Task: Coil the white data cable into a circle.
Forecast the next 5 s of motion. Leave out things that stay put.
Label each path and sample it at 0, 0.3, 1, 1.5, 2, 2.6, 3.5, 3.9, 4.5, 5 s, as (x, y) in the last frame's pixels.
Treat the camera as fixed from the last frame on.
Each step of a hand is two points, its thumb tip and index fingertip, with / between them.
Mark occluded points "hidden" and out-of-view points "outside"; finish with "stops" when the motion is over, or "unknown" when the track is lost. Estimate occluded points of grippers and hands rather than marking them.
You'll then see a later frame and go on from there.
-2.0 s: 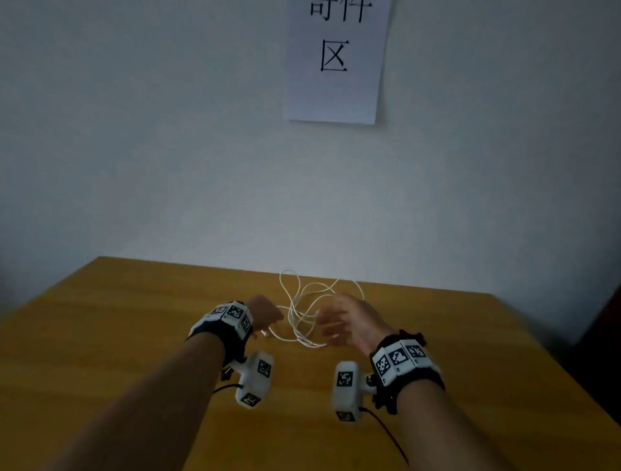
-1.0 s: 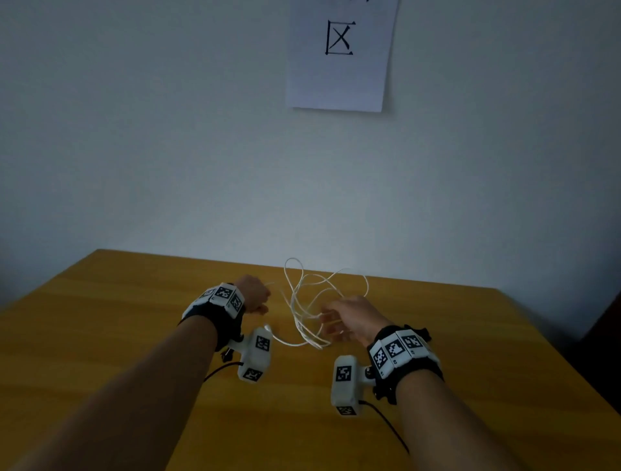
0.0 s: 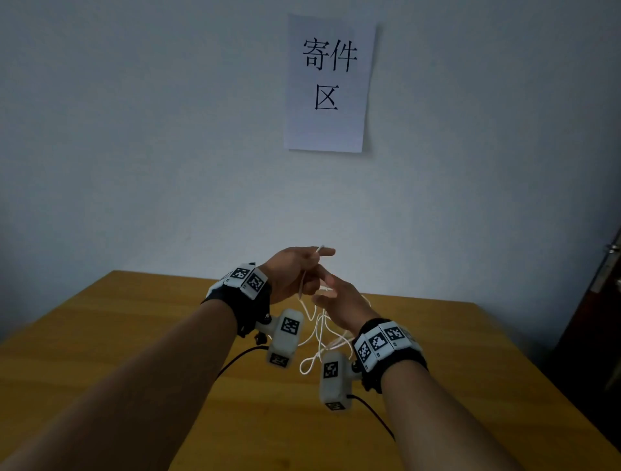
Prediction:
white data cable: (320, 324) (321, 324) (321, 336) (322, 343) (333, 332) (323, 341) (325, 346) (327, 334) (326, 348) (314, 344)
left hand: (317, 254)/(331, 256) (321, 257)/(341, 260) (297, 238)/(312, 241) (307, 275)/(312, 289) (312, 263)/(293, 282) (321, 232)/(323, 243) (302, 284)/(291, 298) (301, 273)/(278, 295) (322, 243)/(312, 256) (338, 275)/(319, 279)
right hand: (317, 296)/(309, 275) (316, 287)/(314, 282) (314, 299)/(307, 305) (314, 279)/(314, 285) (340, 282)/(333, 302) (309, 297)/(310, 317) (308, 327)/(308, 329) (340, 284)/(354, 298) (309, 296)/(305, 311) (304, 316)/(303, 324)

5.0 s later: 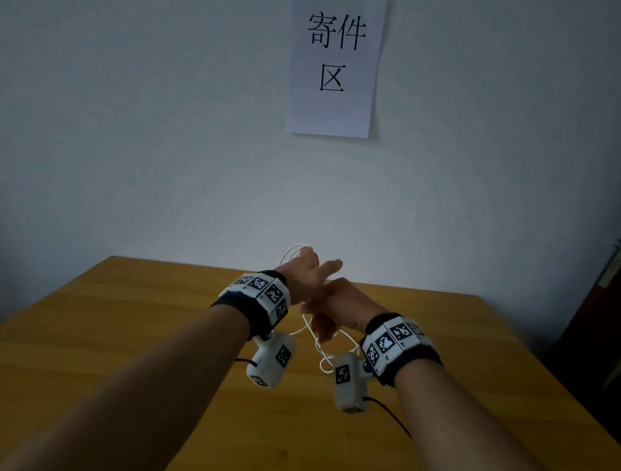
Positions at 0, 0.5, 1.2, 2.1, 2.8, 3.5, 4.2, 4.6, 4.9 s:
white data cable: (315, 335) (324, 323) (322, 304) (309, 291) (322, 315) (324, 277) (311, 252) (316, 258) (317, 309)
left hand: (341, 265)/(321, 269) (343, 271)/(320, 289) (318, 261)/(294, 275) (337, 245)/(322, 255) (324, 289)/(288, 312) (306, 232)/(293, 252) (336, 253)/(328, 271) (329, 277)/(323, 275) (312, 292)/(302, 300)
right hand: (305, 307)/(304, 314) (323, 295)/(319, 306) (332, 275)/(330, 290) (318, 321)/(310, 316) (324, 296)/(326, 301) (327, 308)/(328, 318) (318, 323)/(314, 316) (327, 323)/(330, 331) (329, 318)/(331, 322)

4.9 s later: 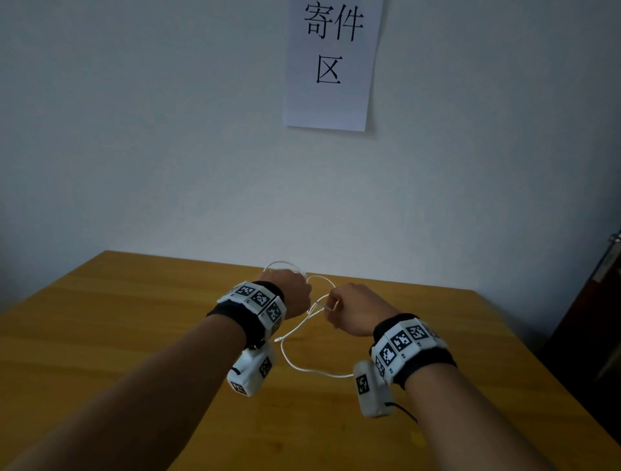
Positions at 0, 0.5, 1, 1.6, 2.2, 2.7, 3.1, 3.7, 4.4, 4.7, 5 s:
white data cable: (312, 303) (315, 303) (321, 257) (295, 237) (293, 258) (285, 256) (284, 256) (277, 250) (304, 272) (304, 267) (284, 263)
left hand: (307, 286)/(298, 294) (329, 275)/(306, 284) (304, 224)/(287, 244) (331, 241)/(324, 256) (309, 272)/(295, 272) (298, 271)/(288, 270) (298, 266)/(284, 268) (292, 262)/(277, 257) (303, 265)/(293, 281) (306, 264)/(303, 284) (298, 257)/(288, 277)
right hand: (325, 312)/(327, 316) (326, 292)/(341, 302) (339, 295)/(331, 295) (324, 307)/(304, 300) (317, 293)/(319, 296) (328, 283)/(327, 297) (342, 268)/(340, 290) (357, 255)/(361, 287) (344, 259)/(333, 273) (307, 287)/(307, 281) (318, 272)/(325, 277)

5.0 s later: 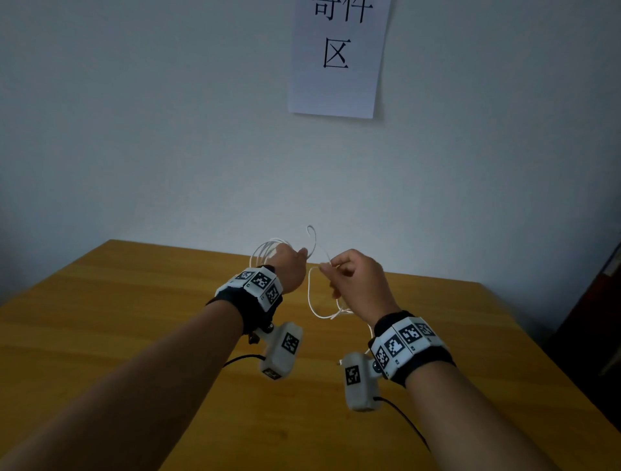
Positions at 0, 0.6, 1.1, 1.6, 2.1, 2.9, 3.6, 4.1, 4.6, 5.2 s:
white data cable: (289, 253) (325, 284) (326, 263) (294, 246) (278, 261) (329, 265) (296, 241) (287, 261) (323, 296) (325, 251)
left hand: (304, 247)/(293, 267) (325, 253)/(308, 273) (319, 233)/(304, 249) (324, 233)/(325, 248) (312, 270)/(289, 299) (316, 234)/(304, 251) (317, 228)/(341, 258) (307, 276)/(299, 283) (331, 278)/(301, 299) (315, 217)/(316, 236)
right hand: (323, 263)/(331, 267) (369, 255)/(364, 269) (354, 272)/(352, 287) (310, 295)/(303, 301) (314, 297)/(316, 301) (343, 267)/(335, 276) (298, 307)/(302, 297) (315, 296)/(317, 306) (341, 263)/(336, 270) (328, 270)/(323, 289)

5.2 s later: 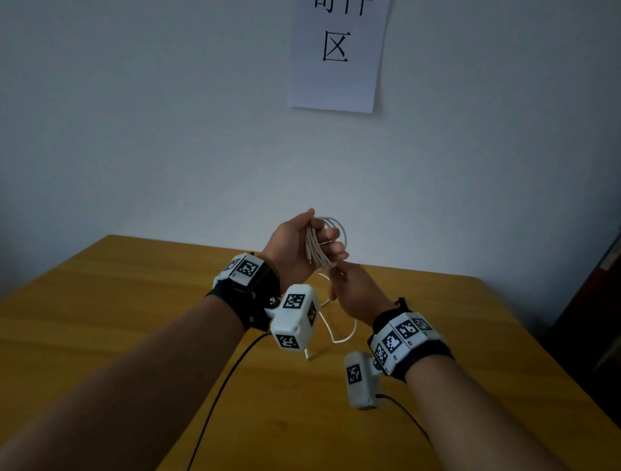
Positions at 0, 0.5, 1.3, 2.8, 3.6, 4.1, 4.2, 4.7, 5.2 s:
white data cable: (325, 245) (298, 241) (314, 303) (296, 259) (320, 290) (323, 255) (319, 253) (293, 246) (296, 266)
left hand: (315, 211)/(316, 229) (320, 216)/(321, 234) (334, 270)/(300, 285) (324, 261)/(308, 283) (330, 258)/(302, 275) (315, 222)/(318, 240) (313, 219)/(320, 234) (337, 241)/(329, 280) (341, 268)/(298, 292)
right hand: (328, 264)/(323, 282) (311, 280)/(314, 300) (333, 261)/(331, 271) (315, 287)/(317, 297) (333, 270)/(330, 291) (318, 281)/(317, 292) (315, 287)/(312, 297) (307, 295)/(304, 301) (319, 295)/(321, 295)

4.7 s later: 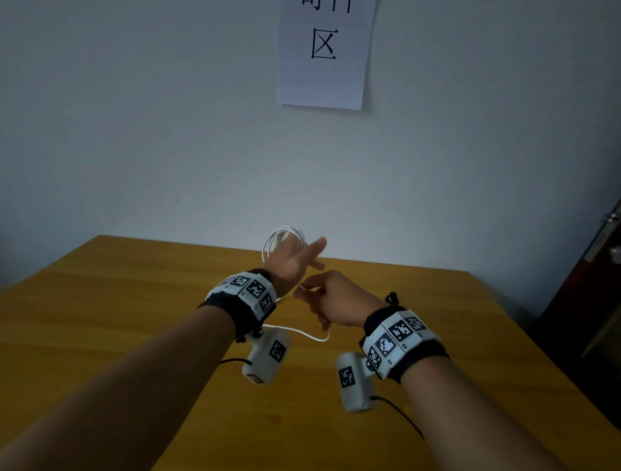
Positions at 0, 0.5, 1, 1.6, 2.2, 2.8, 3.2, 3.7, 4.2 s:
white data cable: (283, 242) (286, 262) (302, 300) (321, 252) (283, 253) (297, 280) (312, 291) (317, 283) (315, 280)
left hand: (326, 237)/(319, 275) (330, 263)/(289, 288) (328, 261)/(293, 282) (311, 214)/(314, 239) (329, 242)/(303, 273) (330, 273)/(304, 300) (326, 259)/(302, 286) (312, 245)/(295, 271) (305, 258)/(294, 272)
right hand: (298, 291)/(295, 296) (309, 290)/(311, 290) (331, 269)/(322, 279) (327, 273)/(318, 285) (312, 287)/(302, 294) (327, 277)/(324, 282) (339, 266)/(330, 274) (335, 270)/(323, 264) (335, 257)/(317, 271)

